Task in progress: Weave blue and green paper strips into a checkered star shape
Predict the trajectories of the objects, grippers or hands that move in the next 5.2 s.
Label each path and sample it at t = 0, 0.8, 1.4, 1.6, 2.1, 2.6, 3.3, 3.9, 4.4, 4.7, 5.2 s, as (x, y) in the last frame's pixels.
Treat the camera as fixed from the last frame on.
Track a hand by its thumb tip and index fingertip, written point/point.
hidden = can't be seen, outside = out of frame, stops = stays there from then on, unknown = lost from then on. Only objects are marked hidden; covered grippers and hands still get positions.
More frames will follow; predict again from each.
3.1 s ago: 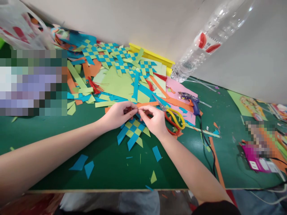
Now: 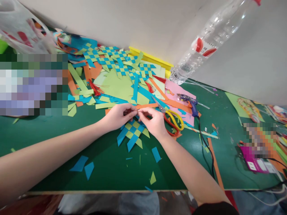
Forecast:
left hand: (138, 113)/(137, 115) (139, 112)/(137, 114) (138, 113)/(136, 113) (137, 117)/(136, 116) (131, 120)/(130, 120) (131, 120)/(131, 121) (131, 121)/(132, 120) (131, 120)/(132, 120) (131, 122)/(131, 119) stops
right hand: (140, 114)/(138, 113) (141, 113)/(138, 111) (148, 113)/(149, 118) (148, 113)/(149, 118) (152, 114)/(152, 118) (150, 120)/(143, 120) (143, 128)/(137, 126) stops

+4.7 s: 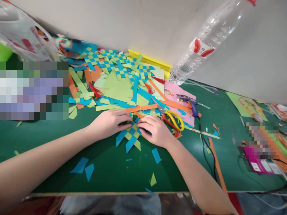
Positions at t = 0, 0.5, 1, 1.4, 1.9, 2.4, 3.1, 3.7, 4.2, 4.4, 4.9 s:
left hand: (132, 125)/(132, 122) (131, 124)/(133, 121) (133, 123)/(133, 121) (131, 125)/(132, 123) (134, 128)/(127, 127) (132, 128)/(132, 122) (131, 125)/(127, 125) (130, 123)/(127, 123) (130, 124)/(131, 121) (130, 123)/(130, 121) (129, 123)/(131, 119)

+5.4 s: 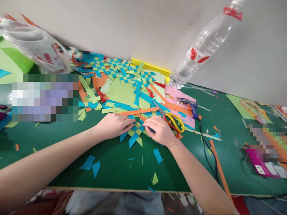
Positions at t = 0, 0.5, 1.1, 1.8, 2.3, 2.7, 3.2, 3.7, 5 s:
long orange paper strip: (135, 112) (135, 112) (137, 112) (137, 111) (130, 108) stops
left hand: (133, 125)/(134, 123) (132, 121)/(137, 116) (135, 123)/(139, 112) (135, 122)/(137, 114) (130, 114)/(133, 102) (135, 124)/(140, 113) (135, 123)/(138, 112) (135, 123)/(140, 113) (135, 123)/(139, 115)
right hand: (147, 127)/(142, 127) (147, 127)/(143, 127) (147, 127)/(143, 128) (146, 128)/(143, 128) (147, 127)/(143, 127) (152, 119)/(149, 116) (150, 119)/(152, 114) (152, 118)/(154, 114) (151, 118)/(154, 112)

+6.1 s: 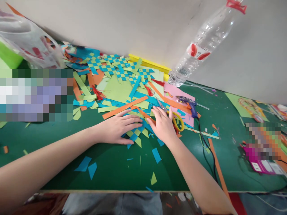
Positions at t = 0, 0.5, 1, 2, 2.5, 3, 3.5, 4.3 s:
blue and green woven paper star: (135, 131) (135, 131) (135, 131) (127, 114) (125, 113) (125, 117) (126, 120) (126, 119)
left hand: (134, 142)/(144, 126) (133, 144)/(145, 125) (133, 142)/(145, 124) (125, 109)/(129, 106) (124, 109)/(129, 105) (128, 116)/(134, 113) (130, 119)/(134, 118) (131, 119)/(134, 118)

